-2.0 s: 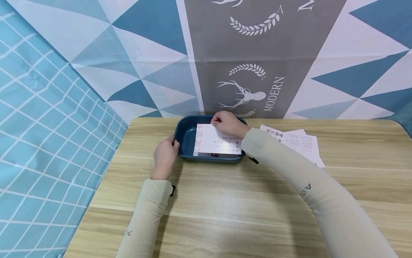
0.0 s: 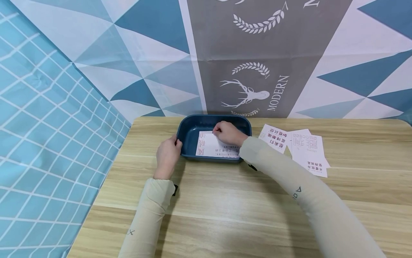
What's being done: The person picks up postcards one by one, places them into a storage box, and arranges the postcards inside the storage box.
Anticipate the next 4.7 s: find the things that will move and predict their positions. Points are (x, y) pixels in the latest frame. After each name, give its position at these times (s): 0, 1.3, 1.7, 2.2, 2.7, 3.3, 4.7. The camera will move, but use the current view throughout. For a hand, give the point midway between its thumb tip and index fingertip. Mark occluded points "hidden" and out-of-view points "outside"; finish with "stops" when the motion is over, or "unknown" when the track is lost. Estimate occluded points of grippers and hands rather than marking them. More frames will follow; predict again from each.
right hand: (210, 133) (211, 135) (211, 137) (212, 139) (213, 137) (222, 132) (291, 132)

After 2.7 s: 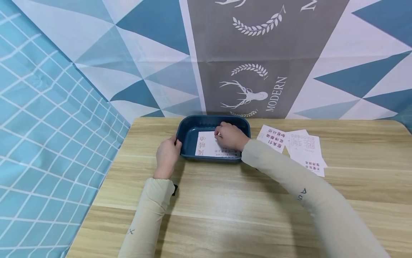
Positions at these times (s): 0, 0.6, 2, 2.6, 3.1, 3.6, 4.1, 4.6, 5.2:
white postcard with fine printed grid and red text: (306, 155) (306, 155) (306, 155) (306, 155) (310, 155) (309, 155) (310, 154) (317, 154) (319, 151)
right hand: (212, 137) (222, 133) (289, 132) (319, 144) (314, 154) (314, 154) (311, 151) (324, 142) (325, 136)

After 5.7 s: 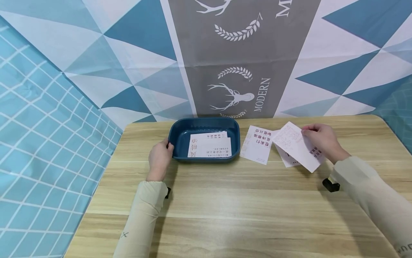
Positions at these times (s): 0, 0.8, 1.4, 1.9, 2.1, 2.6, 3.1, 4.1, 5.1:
white postcard with fine printed grid and red text: (299, 147) (287, 150) (277, 150) (270, 147) (267, 145) (259, 142) (252, 141) (235, 138) (228, 137)
right hand: (301, 130) (281, 131) (268, 132) (260, 129) (256, 128) (249, 126) (241, 124) (224, 121) (216, 121)

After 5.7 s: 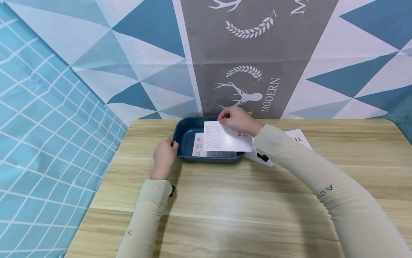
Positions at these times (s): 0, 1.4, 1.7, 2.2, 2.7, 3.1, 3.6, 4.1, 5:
white postcard with fine printed grid and red text: (228, 137) (220, 138) (218, 138) (217, 139) (218, 141) (216, 143) (216, 144) stops
right hand: (216, 121) (207, 122) (206, 123) (206, 124) (206, 126) (206, 130) (206, 132) stops

